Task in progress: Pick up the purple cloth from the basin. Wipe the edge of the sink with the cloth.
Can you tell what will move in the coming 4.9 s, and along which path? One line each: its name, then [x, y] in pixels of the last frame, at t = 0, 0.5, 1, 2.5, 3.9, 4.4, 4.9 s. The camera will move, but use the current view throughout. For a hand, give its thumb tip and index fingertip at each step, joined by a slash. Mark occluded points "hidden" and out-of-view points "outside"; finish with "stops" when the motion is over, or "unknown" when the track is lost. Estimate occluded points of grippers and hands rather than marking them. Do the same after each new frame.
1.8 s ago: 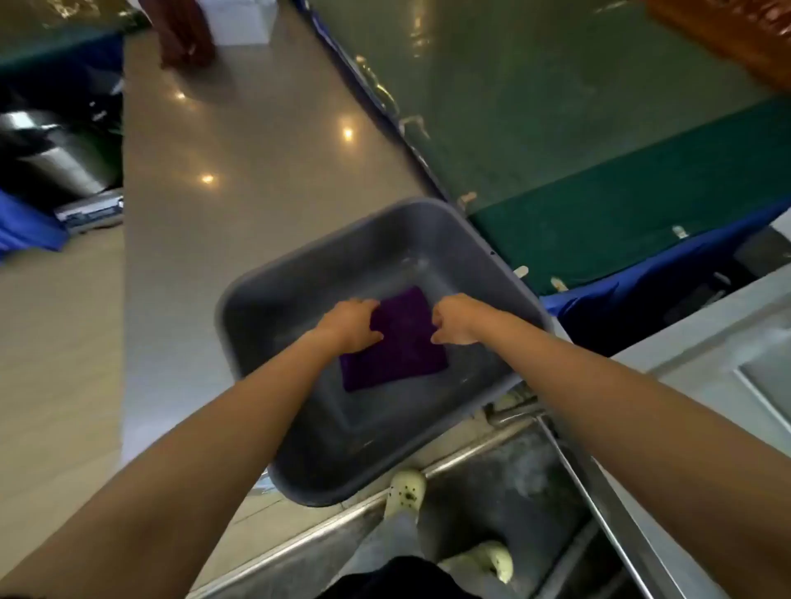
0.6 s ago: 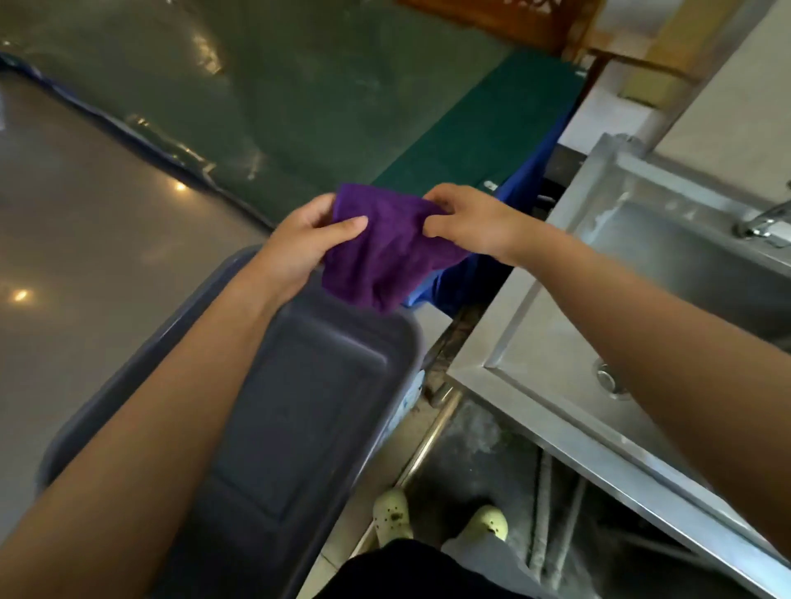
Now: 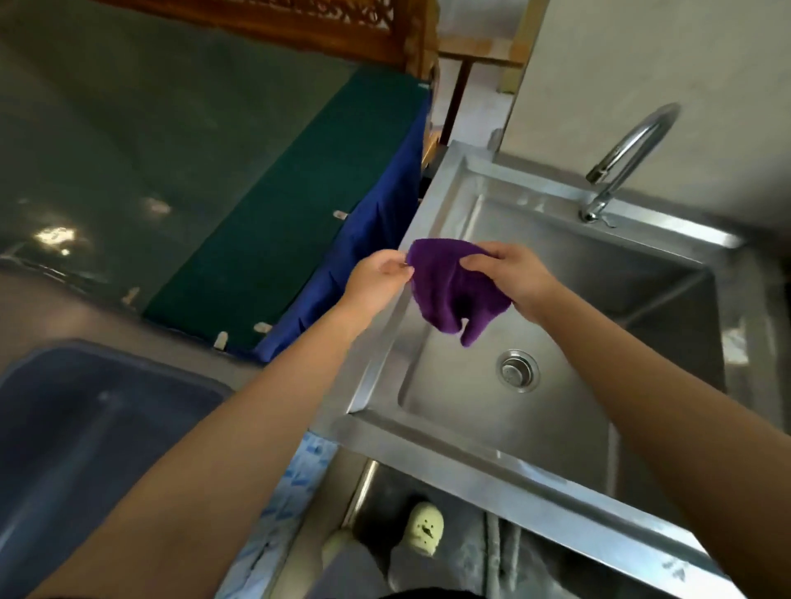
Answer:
purple cloth: [454, 287] [422, 295] [437, 245] [453, 211] [389, 373] [432, 420] [392, 388]
left hand: [409, 270]/[412, 263] [398, 302]/[390, 274] [410, 290]/[394, 273] [424, 264]/[407, 241] [381, 448]/[350, 402] [389, 469]/[358, 415] [369, 460]/[342, 411]
right hand: [461, 266]/[454, 262] [413, 288]/[409, 288] [435, 251]/[440, 233] [444, 220]/[453, 204] [393, 397]/[384, 366] [437, 446]/[416, 415] [414, 405]/[385, 370]

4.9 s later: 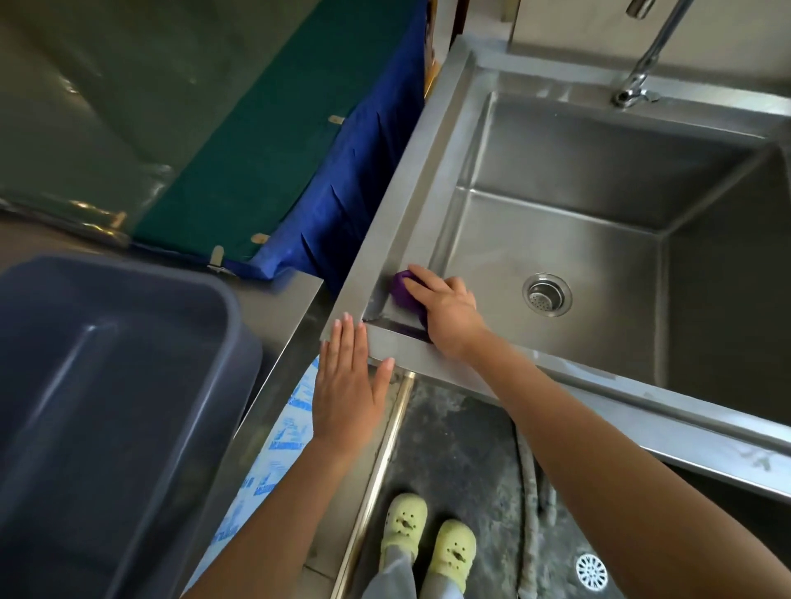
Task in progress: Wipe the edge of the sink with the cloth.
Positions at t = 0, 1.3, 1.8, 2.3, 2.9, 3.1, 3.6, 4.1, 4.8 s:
purple cloth: [409, 294] [401, 308] [397, 303] [490, 337] [642, 387] [689, 403] [762, 428] outside outside
left hand: [389, 357]/[355, 317] [390, 363]/[359, 318] [395, 363]/[364, 317] [419, 368]/[386, 320] [561, 388]/[532, 332] [550, 382]/[521, 343] [628, 410]/[607, 348] [707, 422]/[682, 358] [739, 410]/[718, 352]
right hand: [435, 310]/[400, 275] [401, 338]/[378, 295] [405, 317]/[382, 300] [487, 351]/[464, 327] [618, 401]/[620, 382] [666, 409]/[670, 393] [704, 433]/[714, 412] [788, 428]/outside [787, 325]/[790, 292]

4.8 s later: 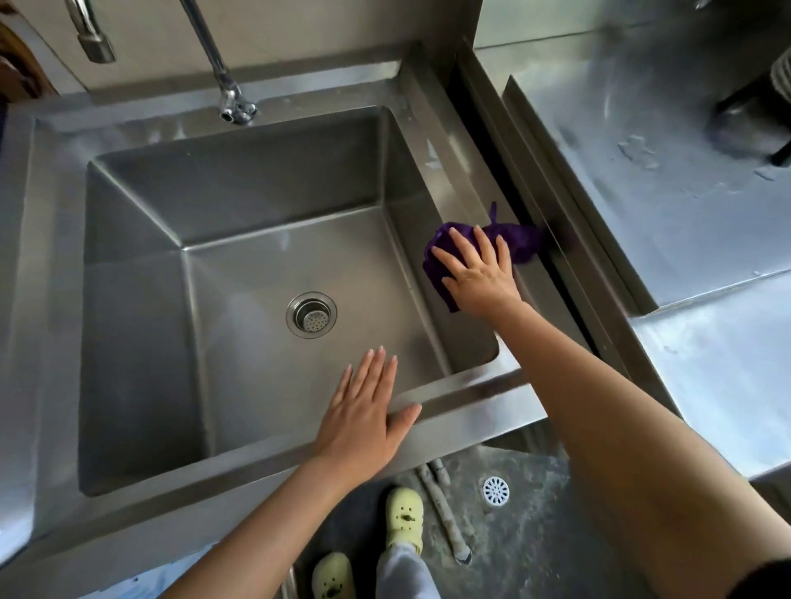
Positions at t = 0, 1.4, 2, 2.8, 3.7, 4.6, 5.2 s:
purple cloth: [476, 251] [449, 186] [422, 137] [419, 127] [404, 90] [309, 110] [297, 118]
left hand: [413, 401]/[390, 346] [459, 202]/[459, 175] [428, 148]/[431, 126] [419, 136]/[424, 115] [392, 107]/[397, 91] [303, 152]/[277, 106] [283, 150]/[262, 121]
right hand: [444, 275]/[436, 245] [462, 263]/[478, 244] [446, 229]/[461, 210] [421, 166]/[437, 136] [375, 123]/[395, 80] [322, 125]/[300, 86] [296, 136]/[285, 88]

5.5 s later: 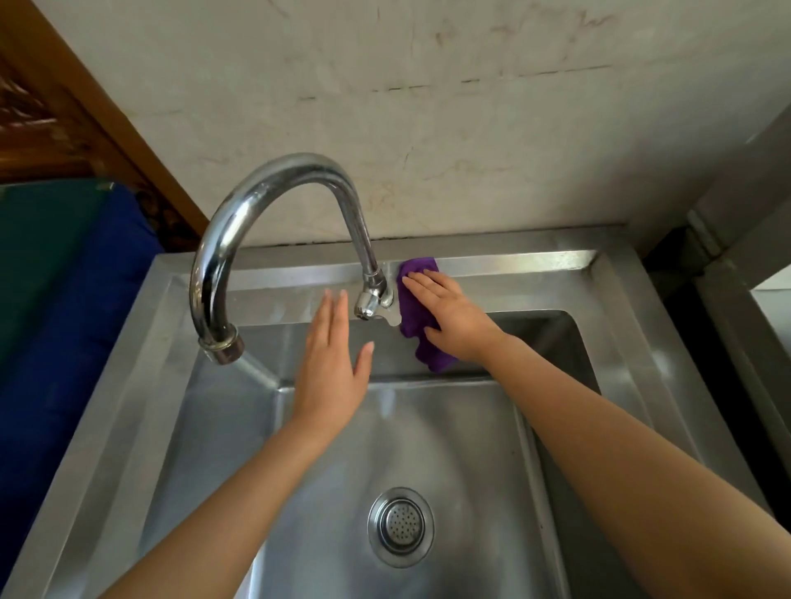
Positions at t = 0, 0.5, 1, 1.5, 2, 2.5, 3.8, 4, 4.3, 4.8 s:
purple cloth: [421, 309] [415, 310] [419, 310] [401, 333] [307, 347] [308, 322] [215, 329] [193, 339] [167, 405] [224, 450]
left hand: [369, 340]/[343, 293] [386, 337]/[359, 284] [389, 339]/[362, 286] [372, 349]/[345, 292] [219, 372]/[185, 331] [212, 373]/[176, 331] [170, 386]/[161, 339] [145, 415]/[141, 367] [125, 415]/[117, 373] [182, 403]/[203, 377]
right hand: [426, 326]/[408, 273] [425, 323]/[396, 277] [415, 307]/[378, 275] [415, 351]/[394, 303] [309, 350]/[304, 307] [301, 328]/[316, 285] [196, 320]/[208, 291] [180, 343]/[179, 315] [166, 420]/[157, 392] [219, 436]/[217, 391]

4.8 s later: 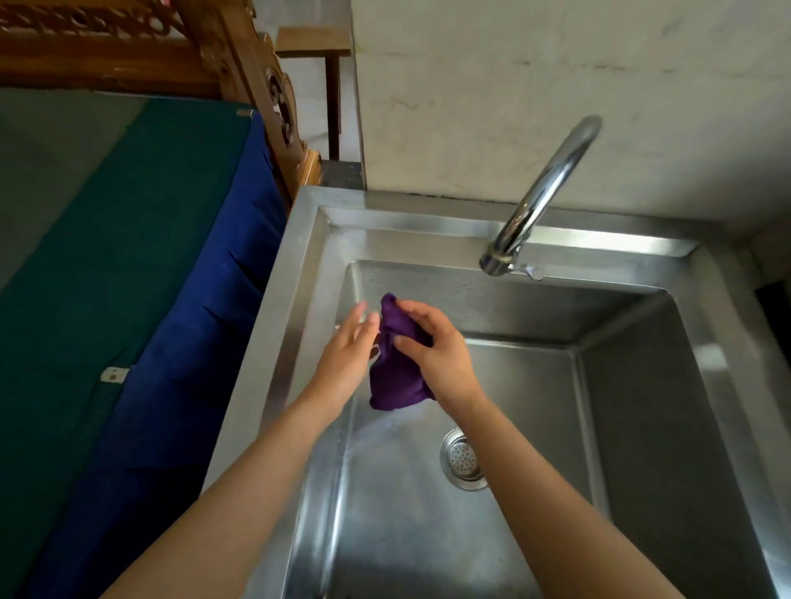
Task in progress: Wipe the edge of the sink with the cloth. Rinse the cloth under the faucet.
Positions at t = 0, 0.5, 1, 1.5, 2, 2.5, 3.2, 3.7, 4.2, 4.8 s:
purple cloth: [399, 356] [465, 352] [461, 344] [457, 343] [456, 337] [459, 337] [463, 339] [463, 348] [467, 356] [469, 346]
chrome faucet handle: [529, 272] [529, 272] [521, 267] [519, 266] [514, 263] [515, 264] [525, 269] stops
left hand: [380, 310]/[375, 296] [465, 315]/[466, 307] [457, 318]/[454, 302] [442, 311]/[444, 298] [442, 307]/[443, 293] [444, 307]/[448, 291] [444, 309]/[426, 286] [445, 294]/[456, 309] [451, 293]/[450, 327] [454, 308]/[439, 313]
right hand: [396, 345]/[395, 308] [530, 306]/[527, 295] [511, 252]/[511, 286] [512, 256]/[525, 280] [509, 256]/[517, 273] [510, 257]/[516, 279] [485, 325]/[480, 318] [468, 292]/[472, 328] [467, 306]/[462, 324] [484, 290]/[463, 316]

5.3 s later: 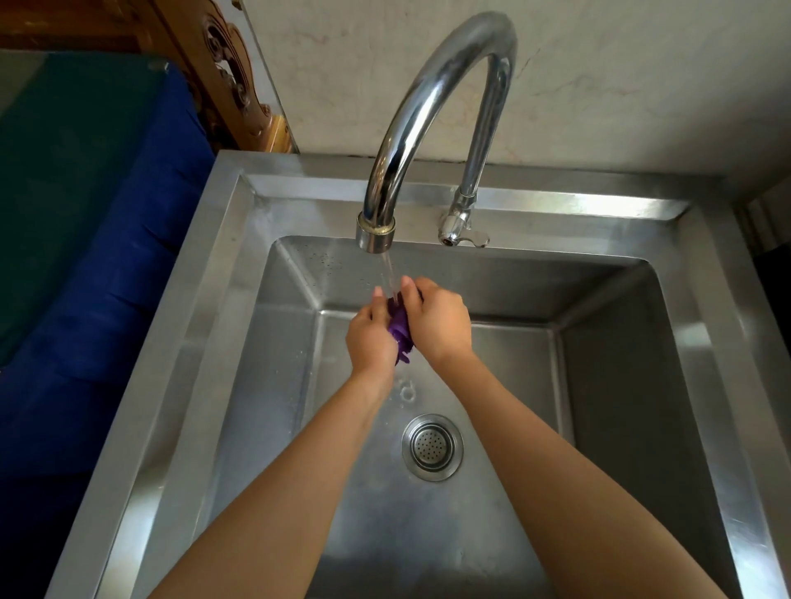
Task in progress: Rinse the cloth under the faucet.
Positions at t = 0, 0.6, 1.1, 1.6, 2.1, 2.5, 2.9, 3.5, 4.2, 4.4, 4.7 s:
purple cloth: [399, 330] [393, 325] [403, 328] [394, 319] [391, 341] [398, 339] [416, 327] [417, 327] [399, 344] [402, 342] [406, 337]
left hand: [377, 286]/[403, 306] [378, 308]/[345, 283] [382, 316]/[393, 323] [386, 326]/[355, 285] [384, 299]/[398, 311] [381, 288]/[396, 322] [395, 286]/[406, 301] [401, 293]/[413, 295] [384, 296]/[398, 309] [383, 294]/[406, 319] [389, 288]/[404, 307]
right hand: [407, 276]/[411, 302] [398, 332]/[410, 295] [425, 339]/[404, 312] [416, 312]/[409, 320] [386, 326]/[388, 300] [410, 291]/[407, 321] [449, 269]/[427, 283] [429, 287]/[423, 288] [396, 305]/[404, 304] [390, 294]/[401, 312] [414, 281]/[407, 303]

